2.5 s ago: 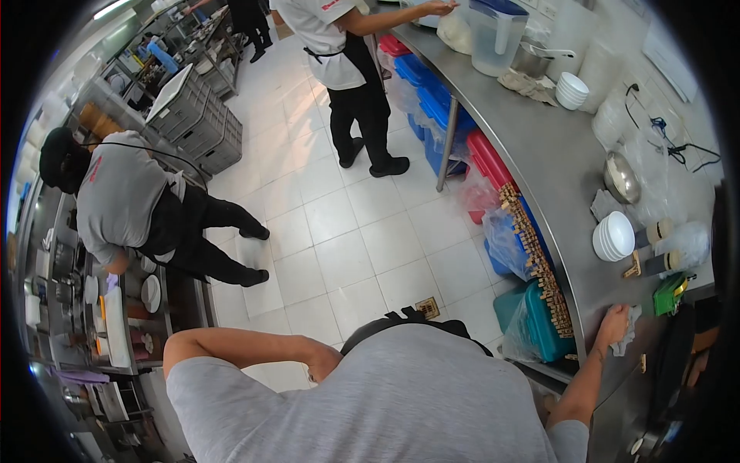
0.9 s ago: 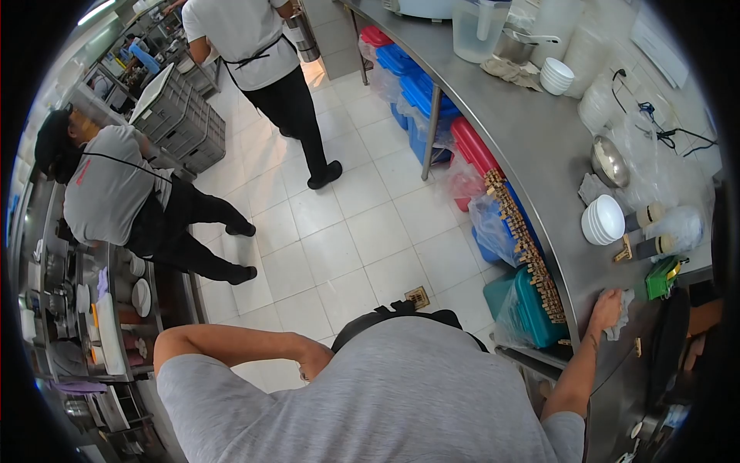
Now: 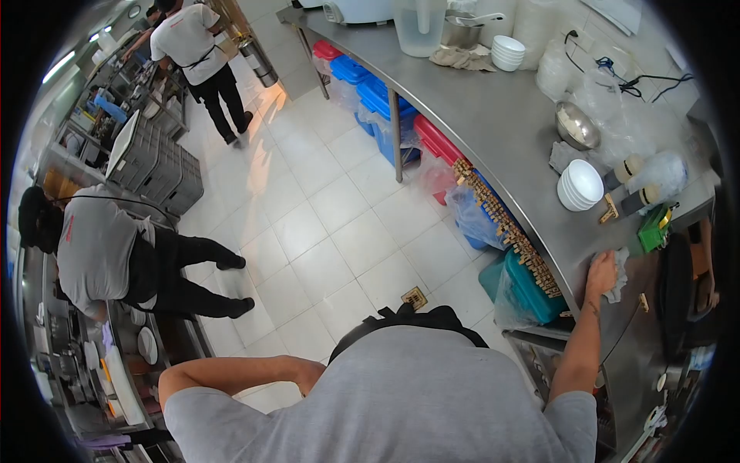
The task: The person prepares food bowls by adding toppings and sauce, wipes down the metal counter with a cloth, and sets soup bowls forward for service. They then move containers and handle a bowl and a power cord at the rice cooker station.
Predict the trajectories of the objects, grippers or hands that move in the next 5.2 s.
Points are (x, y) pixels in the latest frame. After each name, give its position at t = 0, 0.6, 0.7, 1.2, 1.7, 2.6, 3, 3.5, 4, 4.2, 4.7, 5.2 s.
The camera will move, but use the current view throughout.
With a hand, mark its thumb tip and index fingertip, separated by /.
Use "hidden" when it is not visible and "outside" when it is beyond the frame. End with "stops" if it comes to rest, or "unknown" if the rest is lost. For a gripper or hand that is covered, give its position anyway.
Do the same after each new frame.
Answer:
grey cleaning cloth: (615, 273) (615, 271) (614, 271) (612, 271) (549, 221) (531, 130) (524, 100) (447, 133) (457, 107) (420, 136) (519, 142) (522, 134)
left hand: (320, 408)/(335, 391) (322, 405)/(336, 393) (322, 405)/(335, 393) (319, 396)/(332, 386) (297, 277)/(292, 275) (360, 180)/(372, 149) (351, 301)/(346, 290) (346, 205)/(346, 200) (345, 246)/(349, 244) (332, 234)/(336, 228) (297, 251)/(299, 244) (315, 207)/(321, 199)
right hand: (604, 254)/(606, 256) (604, 252)/(619, 255) (605, 253)/(619, 255) (602, 255)/(614, 251) (536, 212)/(544, 198) (523, 116)/(528, 106) (512, 87)/(518, 78) (452, 120)/(444, 107) (453, 114)/(447, 102) (438, 108)/(429, 103) (500, 120)/(518, 111) (533, 122)/(545, 117)

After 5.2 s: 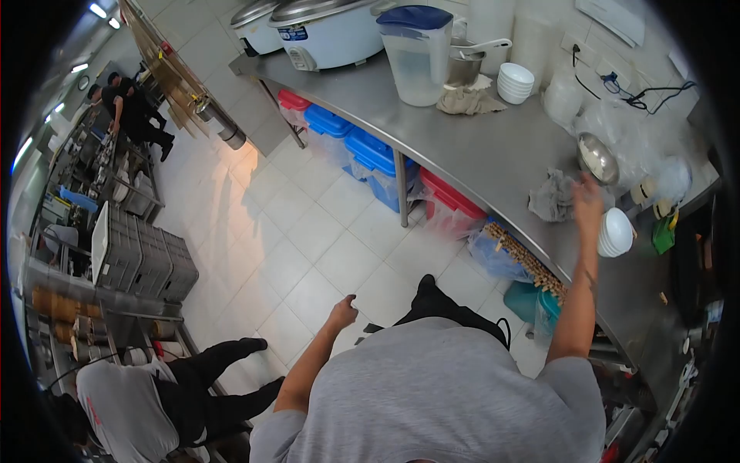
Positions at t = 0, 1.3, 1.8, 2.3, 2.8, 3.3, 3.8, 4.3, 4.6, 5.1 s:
stack of white bowls: (613, 233) (498, 171) (378, 103) (357, 68) stops
clear pitcher with blue lid: (417, 53) (420, 42) (405, 24) (405, 24) (405, 24) (446, 50) (463, 70) (486, 93) (485, 85) (481, 79)
beige rag: (471, 100) (471, 100) (471, 100) (471, 100) hidden hidden hidden (460, 102) (415, 84) (386, 60)
left hand: (353, 310)/(354, 296) (456, 80)/(449, 81) (354, 94)/(355, 98) (344, 87)/(343, 87) (365, 63)/(370, 61) (421, 59)/(434, 63) (455, 81)/(463, 84) (452, 110)/(461, 102) (414, 83)/(419, 77) (378, 70)/(380, 65)
right hand: (576, 188)/(584, 177) (510, 174)/(508, 162) (386, 98)/(390, 93) (375, 55)/(397, 61) (393, 66)/(409, 70) (505, 73)/(511, 75) (527, 104)/(535, 109) (545, 128)/(553, 132) (540, 106)/(551, 111) (526, 77)/(536, 84)

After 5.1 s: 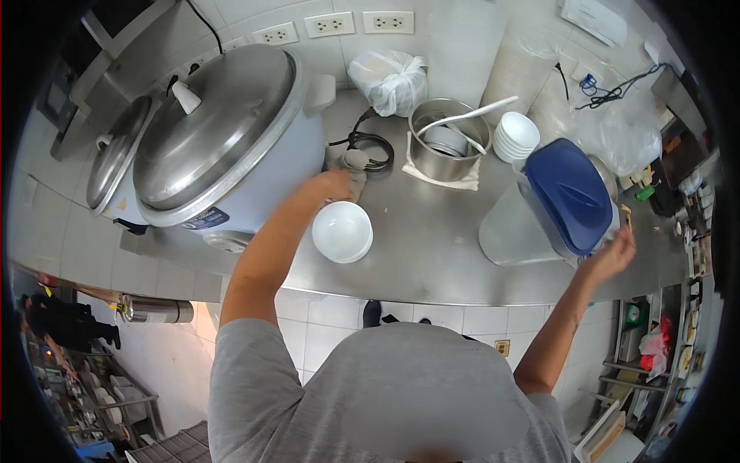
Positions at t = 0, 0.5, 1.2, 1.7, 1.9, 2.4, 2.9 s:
stack of white bowls: (342, 231) (342, 231) (342, 231) (342, 231) (342, 231) (344, 230) (335, 215)
beige rag: (349, 176) (351, 159) (359, 141) (393, 205) (393, 207) (377, 200) (371, 121)
coiled black power cord: (369, 152) (369, 152) (361, 126) (365, 137) (369, 146) stops
left hand: (352, 201)/(343, 186) (354, 181)/(347, 172) (382, 133)/(373, 125) (397, 212)/(409, 205) (406, 229)/(413, 215) (330, 231)/(328, 229) (319, 221)/(317, 218)
right hand: (622, 230)/(623, 227) (387, 169)/(382, 155) (372, 137)/(362, 127) (378, 146)/(373, 133) (387, 159)/(387, 145) (384, 208)/(384, 193) (383, 119)/(381, 108)

